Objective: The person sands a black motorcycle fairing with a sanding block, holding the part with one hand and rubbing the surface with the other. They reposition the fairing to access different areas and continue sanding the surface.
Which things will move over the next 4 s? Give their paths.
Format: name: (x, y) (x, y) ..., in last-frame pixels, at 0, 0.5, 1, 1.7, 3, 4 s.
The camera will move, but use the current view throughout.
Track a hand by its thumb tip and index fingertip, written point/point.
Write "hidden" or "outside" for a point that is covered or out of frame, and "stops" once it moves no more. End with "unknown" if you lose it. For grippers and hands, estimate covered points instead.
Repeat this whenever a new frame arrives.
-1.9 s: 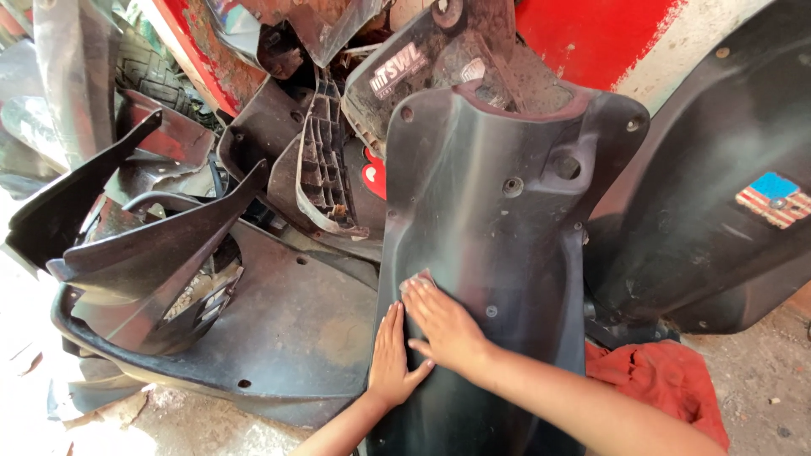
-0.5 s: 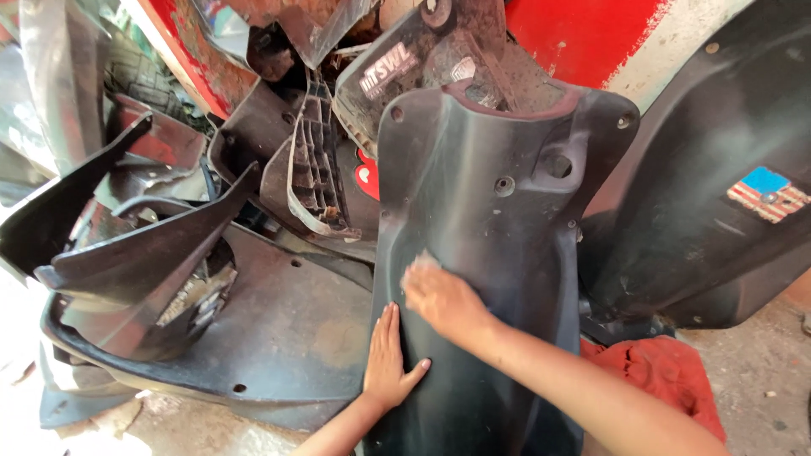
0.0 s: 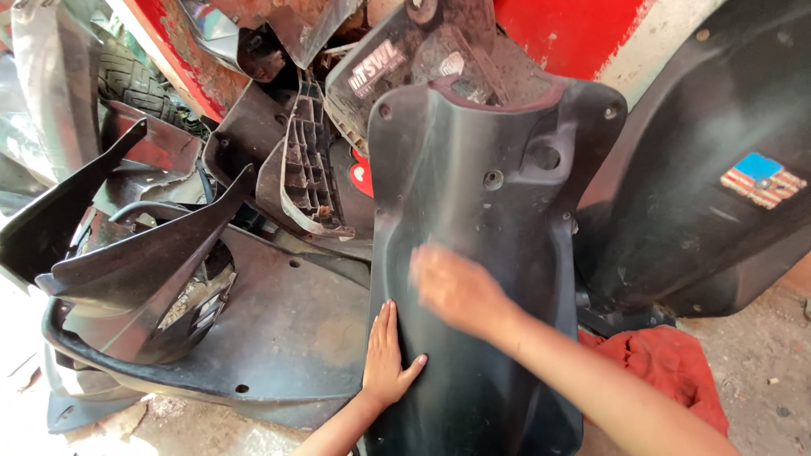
small sanding block: (427, 257) (441, 237) (457, 224) (455, 322) (469, 308) (465, 310)
right hand: (427, 299)/(414, 268) (441, 278)/(432, 257) (458, 266)/(446, 248) (456, 353)/(443, 328) (464, 341)/(455, 315) (468, 354)/(453, 335)

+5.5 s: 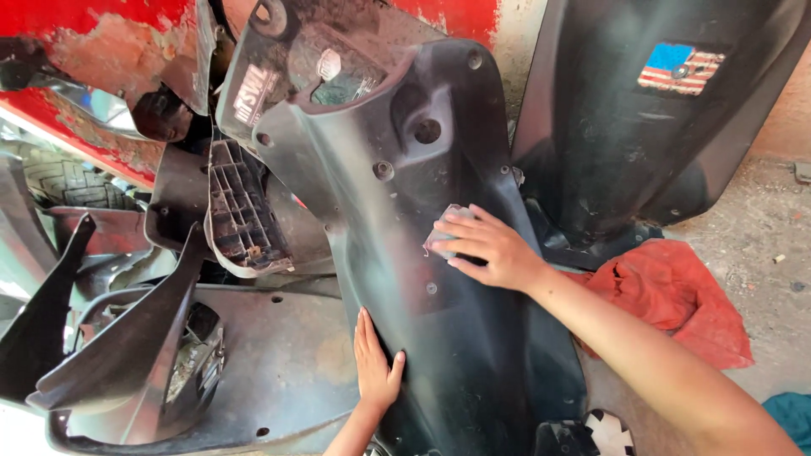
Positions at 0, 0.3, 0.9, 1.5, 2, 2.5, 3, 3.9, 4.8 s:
small sanding block: (449, 231) (435, 305) (455, 232) (455, 265) (458, 268) (448, 273) (449, 244) (408, 261) (395, 300)
left hand: (406, 349)/(362, 313) (405, 346)/(361, 311) (407, 347)/(363, 312) (406, 348)/(362, 313) (405, 346)/(362, 311) (405, 345)/(362, 310) (406, 347)/(361, 311) (432, 367)/(359, 312) (430, 365)/(360, 313)
right hand: (452, 259)/(437, 243) (451, 346)/(431, 336) (458, 262)/(445, 245) (456, 305)/(444, 291) (455, 306)/(446, 291) (443, 304)/(435, 289) (440, 271)/(437, 252) (400, 295)/(386, 275) (395, 325)/(382, 308)

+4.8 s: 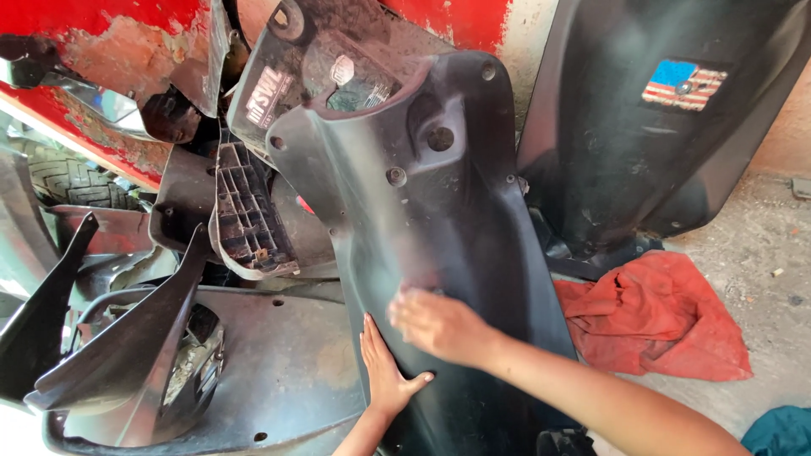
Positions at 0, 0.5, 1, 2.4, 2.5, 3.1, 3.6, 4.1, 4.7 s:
small sanding block: (405, 307) (429, 293) (443, 278) (484, 244) (488, 251) (458, 312) (446, 298) (444, 251) (443, 233)
right hand: (405, 331)/(393, 315) (432, 328)/(421, 307) (444, 314)/(431, 292) (479, 268)/(472, 246) (480, 284)/(472, 261) (457, 345)/(444, 329) (448, 335)/(432, 315) (443, 286)/(431, 266) (438, 270)/(429, 245)

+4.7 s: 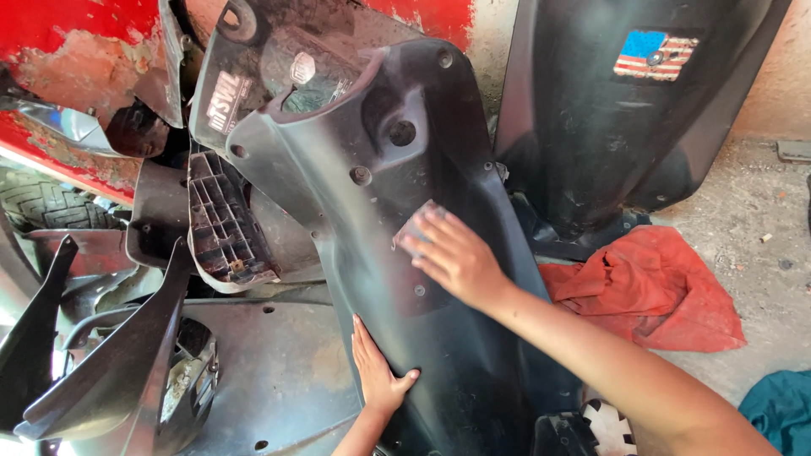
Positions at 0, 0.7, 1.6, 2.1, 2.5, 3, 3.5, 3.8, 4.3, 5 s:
small sanding block: (419, 227) (413, 299) (453, 305) (442, 311) (454, 303) (456, 299) (479, 293) (456, 306) (456, 328) (500, 288)
left hand: (426, 367)/(356, 320) (425, 367)/(354, 319) (421, 361)/(355, 316) (435, 338)/(382, 278) (440, 355)/(388, 274) (441, 354)/(389, 273) (444, 356)/(391, 275) (444, 354)/(391, 275) (445, 355)/(393, 279) (420, 365)/(369, 318)
right hand: (418, 265)/(406, 241) (416, 333)/(406, 310) (446, 337)/(437, 314) (439, 340)/(431, 312) (450, 332)/(444, 303) (453, 328)/(445, 302) (474, 317)/(470, 292) (451, 339)/(442, 314) (452, 359)/(445, 334) (495, 306)/(501, 279)

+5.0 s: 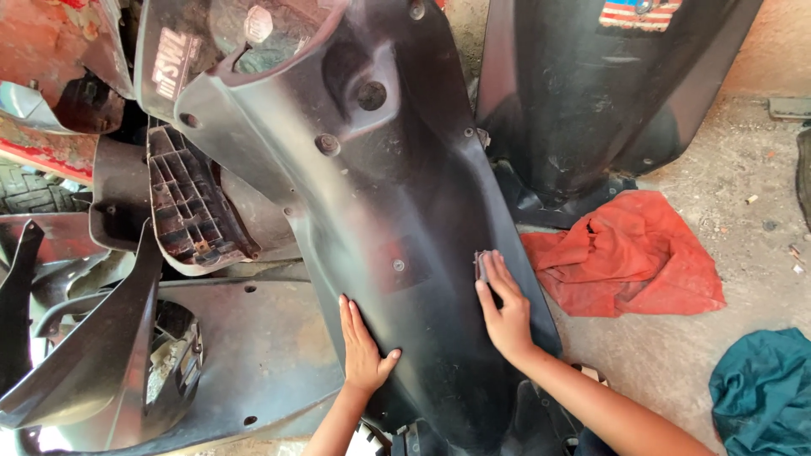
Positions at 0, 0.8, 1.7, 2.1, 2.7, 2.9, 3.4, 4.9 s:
black motorcycle fairing with round holes: (389, 225) (385, 226) (395, 209) (384, 220) (387, 211) stops
small sanding block: (483, 267) (435, 291) (487, 243) (480, 255) (450, 290) (473, 264) (452, 278) (400, 312)
left hand: (404, 348)/(350, 302) (336, 309)/(294, 295) (326, 300)/(325, 305) (315, 312)/(300, 305) (420, 380)/(360, 329) (419, 382)/(358, 330) (403, 367)/(342, 305) (402, 371)/(340, 309)
right hand: (478, 286)/(483, 259) (425, 334)/(411, 309) (484, 253)/(488, 227) (471, 275)/(477, 247) (442, 315)/(447, 283) (471, 281)/(478, 251) (455, 290)/(463, 257) (400, 344)/(381, 326)

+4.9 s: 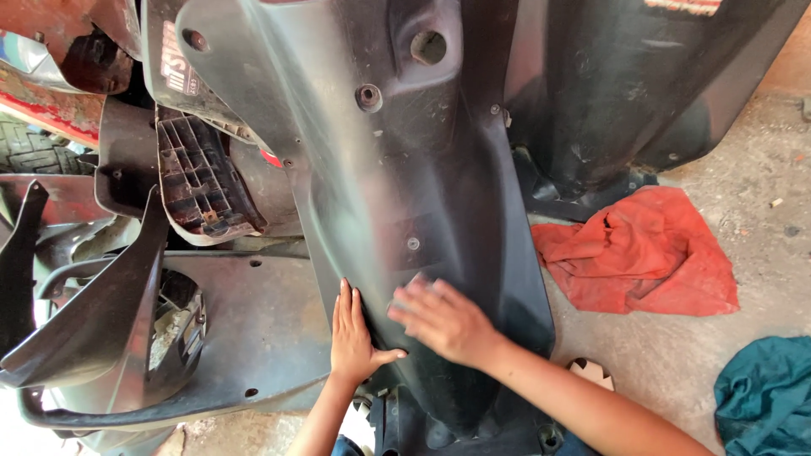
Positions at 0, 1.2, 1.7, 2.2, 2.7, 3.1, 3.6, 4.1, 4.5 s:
small sanding block: (413, 296) (451, 217) (438, 218) (422, 233) (401, 253) (415, 225) (415, 225) (395, 254) (394, 239)
right hand: (411, 328)/(393, 309) (437, 248)/(430, 221) (428, 254)/(415, 226) (417, 268)/(401, 247) (404, 290)/(388, 275) (407, 263)/(396, 241) (405, 276)/(392, 248) (392, 304)/(377, 275) (390, 282)/(372, 255)

